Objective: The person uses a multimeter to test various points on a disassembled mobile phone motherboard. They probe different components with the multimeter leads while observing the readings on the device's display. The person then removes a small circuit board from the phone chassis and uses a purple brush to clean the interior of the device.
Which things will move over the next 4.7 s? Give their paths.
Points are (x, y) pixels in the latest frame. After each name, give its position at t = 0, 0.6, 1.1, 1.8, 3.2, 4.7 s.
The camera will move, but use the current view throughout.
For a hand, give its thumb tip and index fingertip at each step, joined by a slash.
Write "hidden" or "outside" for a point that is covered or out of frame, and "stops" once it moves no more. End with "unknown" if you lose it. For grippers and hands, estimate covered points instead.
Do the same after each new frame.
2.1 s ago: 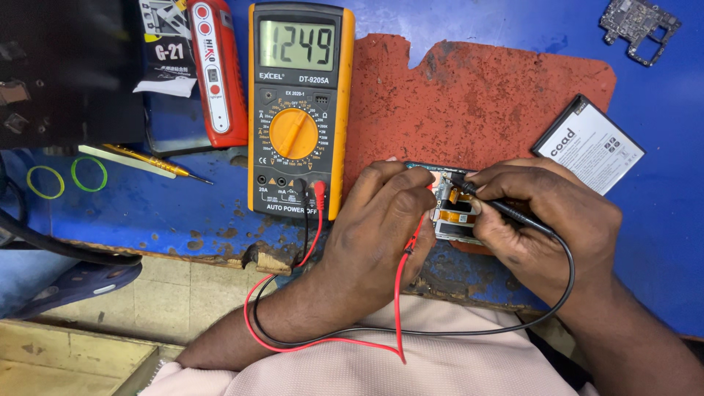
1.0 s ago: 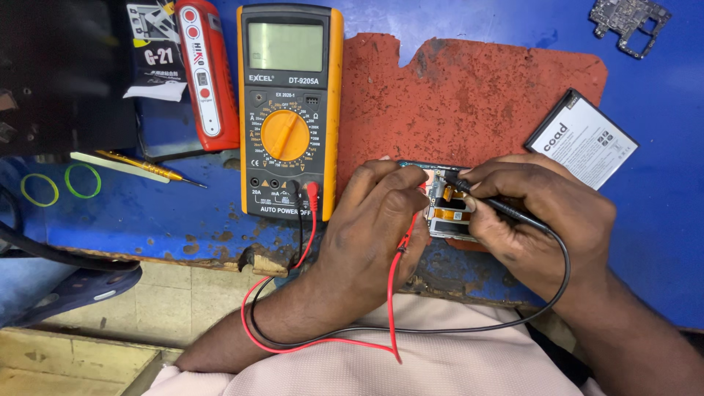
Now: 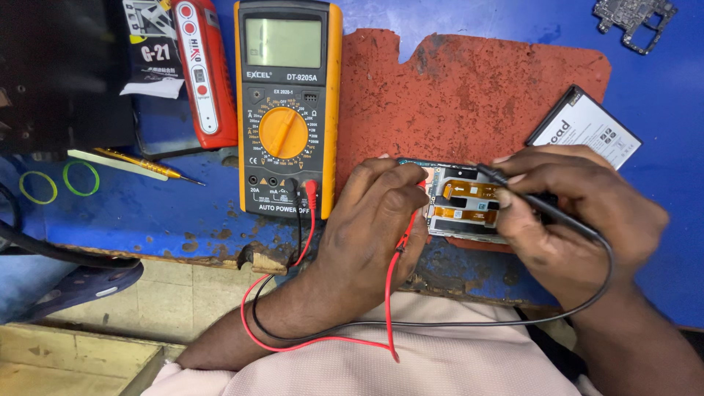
red multimeter probe: (408, 228) (369, 263) (401, 315) (276, 302) hidden hidden
black multimeter probe: (539, 205) (640, 209) (388, 320) hidden hidden hidden
opened phone chassis: (471, 204) (471, 204) (471, 204) (471, 197) (501, 191) (473, 148)
small green phone motherboard: (425, 178) (425, 178) (425, 178) (425, 178) (502, 75) (496, 65)
left hand: (420, 218)/(421, 193) (397, 228)/(388, 225) (464, 297)/(468, 270) (300, 316)/(285, 306) (430, 55)/(597, 42) (443, 39)/(523, 81)
right hand: (497, 189)/(526, 179) (563, 188)/(591, 180) (452, 257)/(470, 237) (470, 245)/(490, 158) (502, 241)/(569, 221) (525, 130)/(523, 118)

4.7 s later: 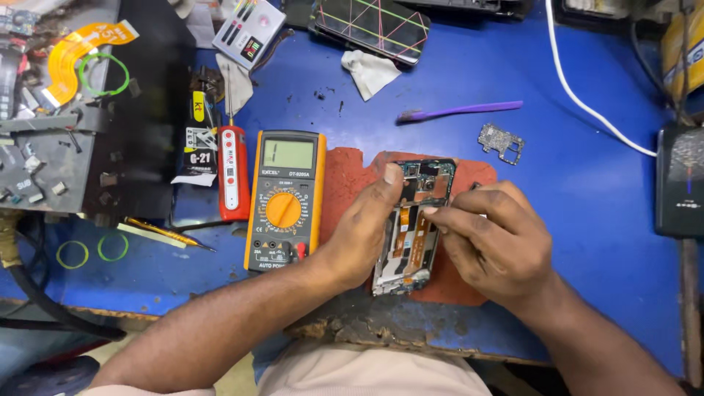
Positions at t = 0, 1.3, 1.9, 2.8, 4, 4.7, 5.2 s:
opened phone chassis: (412, 228) (422, 233) (413, 232) (415, 233) (417, 240) (405, 223) (399, 222)
small green phone motherboard: (425, 183) (436, 185) (420, 186) (430, 192) (437, 200) (427, 245) (438, 235)
left hand: (387, 170)/(439, 191) (423, 200)/(447, 182) (426, 218)/(448, 197) (433, 226)/(442, 176) (410, 187)/(456, 167) (398, 177)/(436, 183) (411, 208)/(423, 171)
right hand: (443, 218)/(434, 209) (436, 233)/(438, 215) (485, 190)/(496, 181) (448, 223)/(459, 163) (446, 215)/(472, 171) (450, 225)/(459, 227) (460, 211)/(473, 222)

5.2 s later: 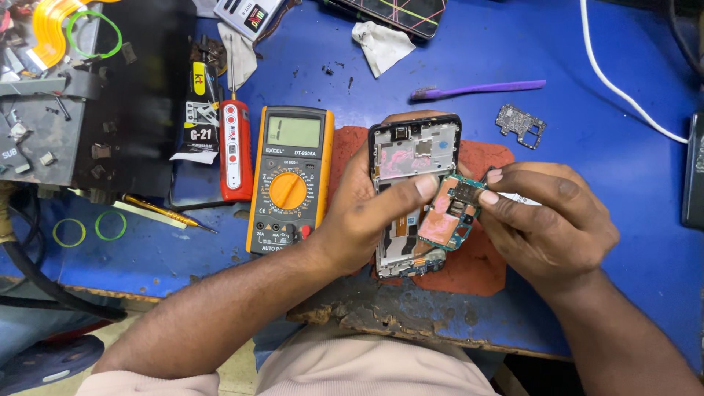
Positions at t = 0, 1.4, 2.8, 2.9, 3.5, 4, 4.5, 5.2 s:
opened phone chassis: (411, 196) (414, 194) (428, 216) (429, 214) (428, 211) (423, 211) stops
small green phone motherboard: (452, 211) (456, 213) (446, 174) (448, 169) (449, 164) (446, 163) stops
left hand: (426, 180)/(438, 143) (426, 185)/(445, 155) (452, 201)/(460, 158) (450, 200)/(460, 156) (450, 197)/(456, 158) (447, 198)/(450, 161) (446, 192)/(449, 158) (439, 160)/(449, 165)
right hand: (476, 187)/(491, 196) (479, 182)/(496, 194) (489, 180)/(494, 159) (494, 176)/(497, 155) (476, 176)/(491, 146) (466, 186)/(484, 144) (462, 193)/(483, 139) (461, 192)/(477, 138)

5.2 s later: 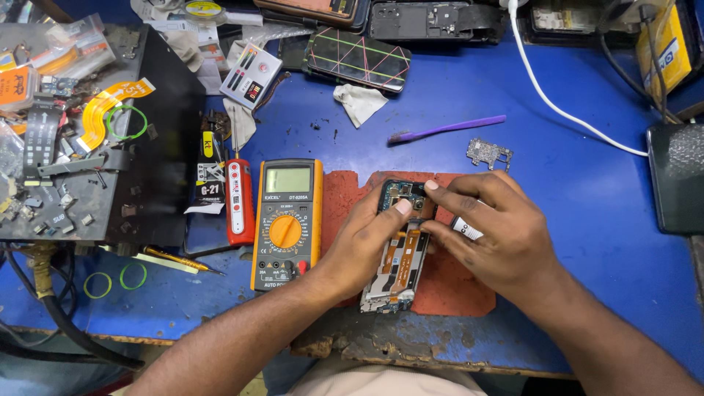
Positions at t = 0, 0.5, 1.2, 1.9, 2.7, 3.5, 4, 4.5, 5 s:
opened phone chassis: (397, 246) (406, 251) (398, 243) (400, 246) (402, 248) (397, 247) (394, 282) (402, 287) (402, 287)
small green phone motherboard: (409, 202) (414, 205) (399, 193) (400, 197) (401, 199) (400, 198) (410, 239) (416, 248) (416, 248)
purple toothbrush: (448, 128) (448, 128) (448, 128) (448, 128) (448, 128) (448, 128) (438, 151) (458, 164) (460, 280)
left hand: (404, 205)/(416, 208) (407, 206)/(429, 202) (392, 193)/(413, 182) (395, 200)/(415, 188) (396, 203)/(414, 184) (400, 202)/(410, 199) (410, 243)/(404, 217) (388, 243)/(392, 225) (386, 256)/(391, 230)
right hand: (428, 231)/(431, 184) (447, 208)/(438, 190) (431, 229)/(434, 218) (416, 237)/(422, 220) (419, 231)/(419, 212) (435, 228)/(433, 218) (444, 163)/(433, 143) (463, 175)/(459, 158) (475, 298)/(451, 271)

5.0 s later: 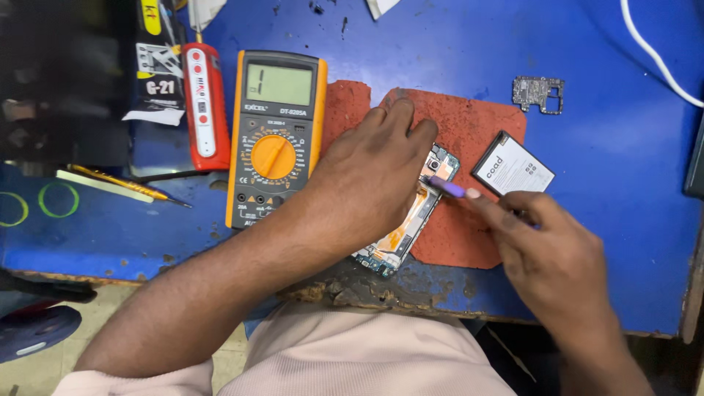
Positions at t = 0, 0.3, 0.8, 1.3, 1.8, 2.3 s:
purple toothbrush: (482, 202) (472, 203) (471, 199) (470, 197) (469, 195) (575, 154)
left hand: (402, 168)/(414, 135) (401, 170)/(412, 139) (405, 169)/(413, 144) (405, 171)/(414, 146) (410, 175)/(418, 148) (404, 178)/(413, 154)
right hand: (492, 224)/(474, 191) (483, 230)/(458, 198) (483, 235)/(454, 192) (481, 236)/(458, 196) (482, 243)/(455, 194) (583, 187)/(582, 162)

